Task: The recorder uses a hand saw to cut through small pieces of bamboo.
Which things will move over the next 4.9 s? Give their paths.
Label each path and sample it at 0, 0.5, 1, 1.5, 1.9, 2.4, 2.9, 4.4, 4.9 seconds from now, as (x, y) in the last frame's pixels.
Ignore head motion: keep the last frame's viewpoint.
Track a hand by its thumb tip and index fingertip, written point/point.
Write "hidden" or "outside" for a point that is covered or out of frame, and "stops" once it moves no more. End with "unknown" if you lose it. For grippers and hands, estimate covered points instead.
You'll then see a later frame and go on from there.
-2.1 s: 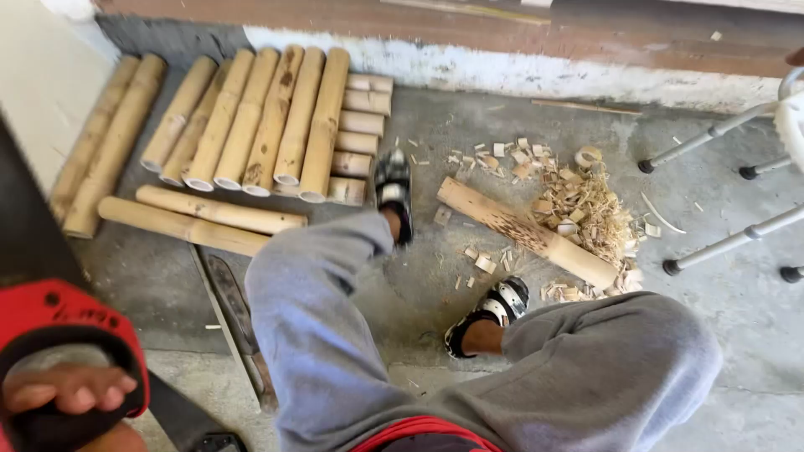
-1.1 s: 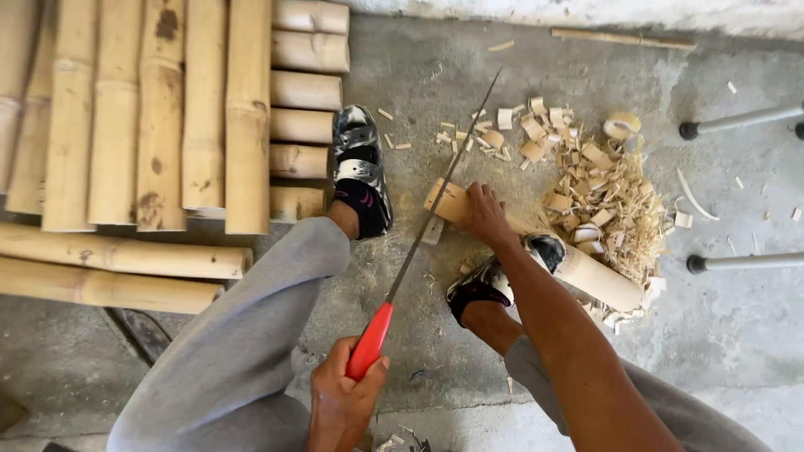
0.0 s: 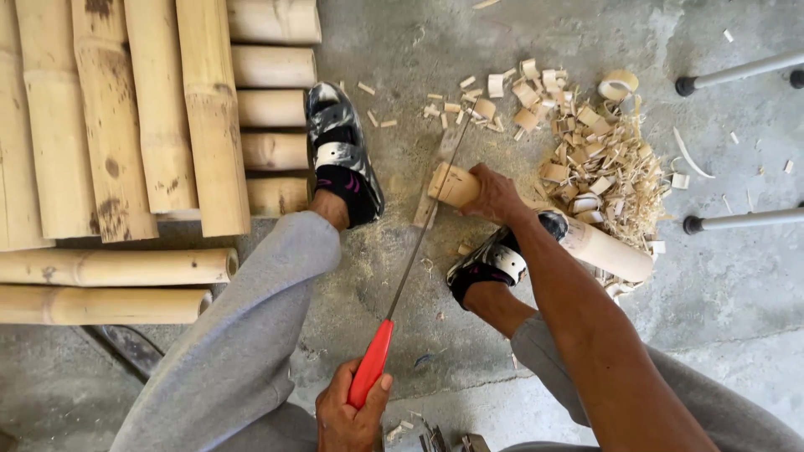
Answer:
red-handled hand saw: (402, 282) (409, 280) (411, 285) (401, 296) (405, 292) (429, 243) (427, 253) (425, 234) (407, 263)
left hand: (386, 374)/(369, 358) (389, 376)/(373, 360) (391, 372)/(371, 334) (381, 379)/(367, 347) (384, 376)/(370, 341) (412, 313)/(401, 286) (410, 317)/(401, 290) (409, 293)/(403, 268) (388, 327)/(378, 298)
right hand: (463, 212)/(470, 173) (460, 199)/(471, 166) (460, 167)/(471, 165) (458, 169)/(468, 167) (457, 170)/(467, 168) (459, 171)/(468, 169) (457, 174)/(468, 172) (463, 215)/(477, 179) (462, 216)/(478, 180)

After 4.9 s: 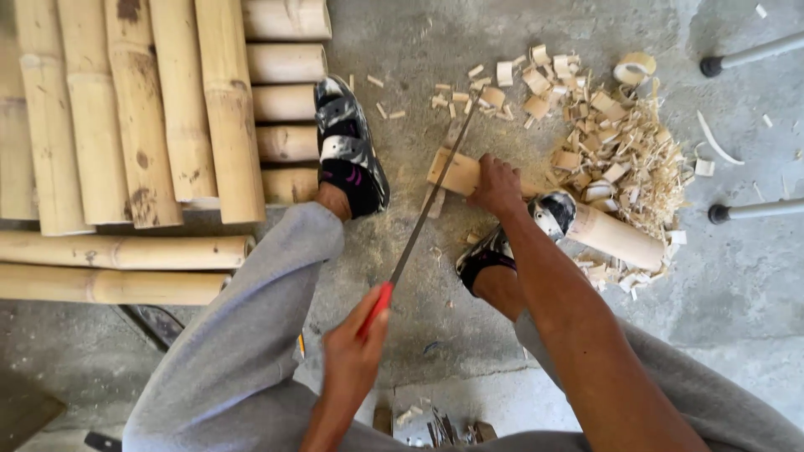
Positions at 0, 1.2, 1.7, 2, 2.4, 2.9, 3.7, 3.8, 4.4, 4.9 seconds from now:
red-handled hand saw: (407, 251) (430, 201) (432, 204) (390, 296) (416, 233) (423, 215) (417, 238) (432, 198) (405, 272) (402, 290)
left hand: (387, 312)/(379, 284) (409, 265)/(402, 242) (409, 270)/(400, 246) (363, 369)/(352, 339) (394, 301)/(384, 274) (400, 282)/(393, 257) (397, 291)/(391, 266) (411, 264)/(403, 244) (387, 337)/(376, 309) (380, 349)/(369, 322)

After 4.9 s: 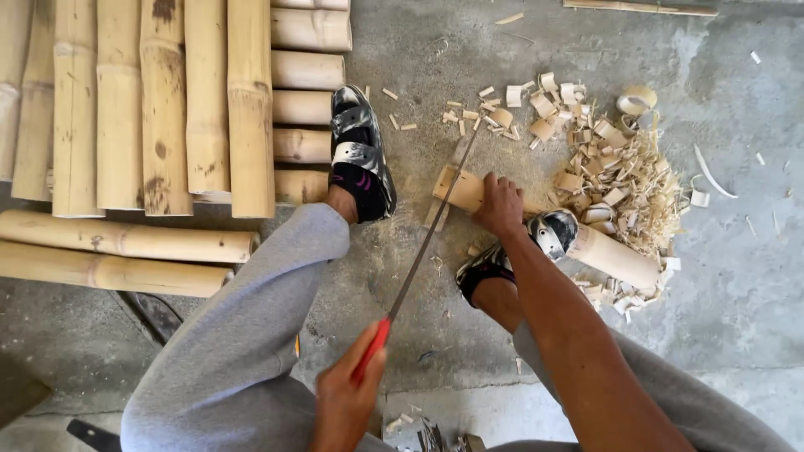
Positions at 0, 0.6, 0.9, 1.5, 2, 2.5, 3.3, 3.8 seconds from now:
red-handled hand saw: (407, 284) (402, 287) (430, 217) (437, 225) (419, 265) (427, 247) (420, 248) (414, 273)
short bamboo tube with dark speckles: (540, 225) (537, 214) (544, 206) (543, 229) (543, 218) (545, 212) (540, 213) (542, 219)
left hand: (383, 340)/(374, 314) (385, 349)/(376, 322) (413, 280)/(402, 257) (423, 264)/(414, 242) (402, 328)/(393, 301) (411, 314)/(401, 285) (403, 313)/(392, 287) (402, 324)/(394, 296)

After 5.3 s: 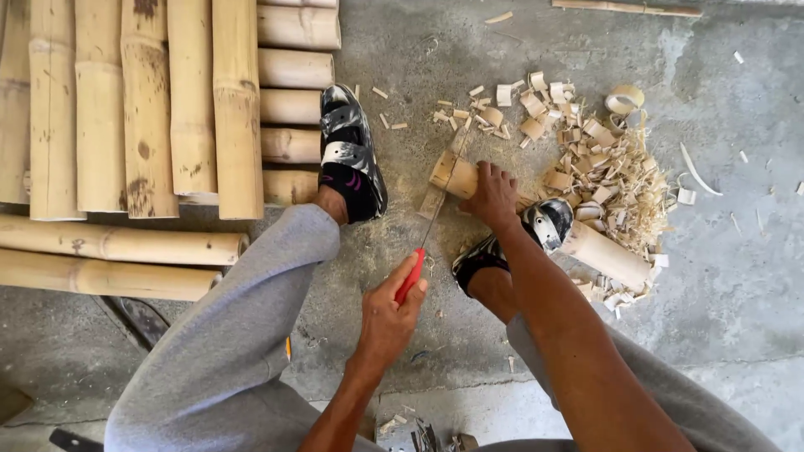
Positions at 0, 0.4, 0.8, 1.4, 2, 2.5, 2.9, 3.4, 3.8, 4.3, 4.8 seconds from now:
red-handled hand saw: (431, 225) (399, 298) (409, 282) (401, 299) (407, 291) (401, 298) (412, 282) (416, 273) (427, 225) (437, 224) (395, 270)
left hand: (423, 280)/(411, 253) (381, 364)/(377, 335) (396, 339)/(391, 311) (385, 368)/(379, 341) (395, 353)/(390, 327) (390, 357)/(386, 331) (395, 341)/(390, 313) (398, 330)/(395, 304) (411, 285)/(407, 261) (425, 269)/(419, 250) (371, 343)/(357, 312)

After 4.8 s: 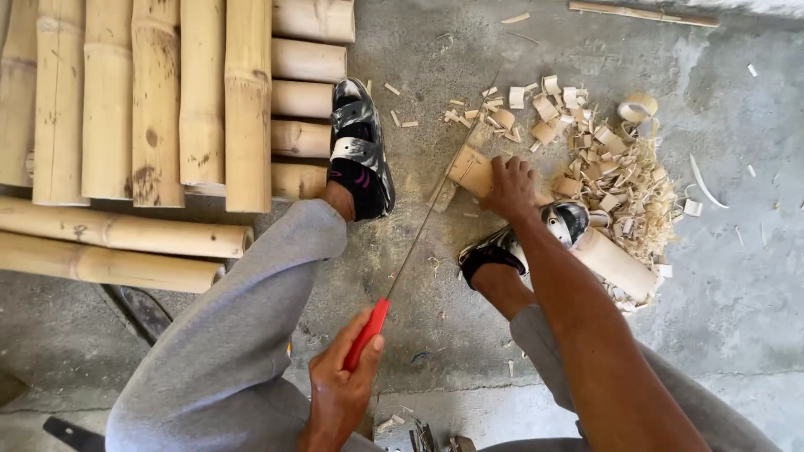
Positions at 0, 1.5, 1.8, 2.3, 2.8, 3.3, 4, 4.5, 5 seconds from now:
red-handled hand saw: (402, 267) (408, 272) (401, 285) (405, 274) (405, 268) (435, 234) (427, 252) (428, 247) (425, 226)
short bamboo tube with dark speckles: (549, 222) (556, 205) (553, 203) (552, 208) (547, 206) (550, 216) (556, 212) (555, 212) (560, 223)
left hand: (378, 341)/(363, 310) (382, 341)/(373, 320) (377, 352)/(367, 329) (380, 334)/(373, 314) (383, 328)/(376, 309) (417, 285)/(408, 268) (405, 324)/(396, 302) (409, 313)/(400, 291) (386, 317)/(376, 291)

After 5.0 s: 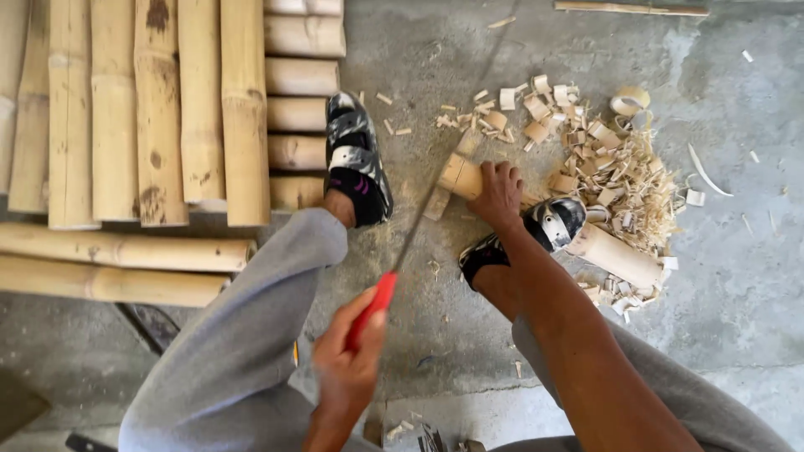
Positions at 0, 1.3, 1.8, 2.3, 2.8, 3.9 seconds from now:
red-handled hand saw: (413, 229) (386, 210) (288, 343) hidden hidden outside
short bamboo tube with dark speckles: (544, 221) outside stops
left hand: (376, 319)/(366, 294) (343, 308)/(336, 279) outside/(234, 420) unknown
right hand: (470, 202)/(481, 164) (494, 158)/(511, 126) (551, 177)/(569, 145) (584, 270)/(596, 239) (587, 276)/(596, 238) (392, 328)/(391, 316)

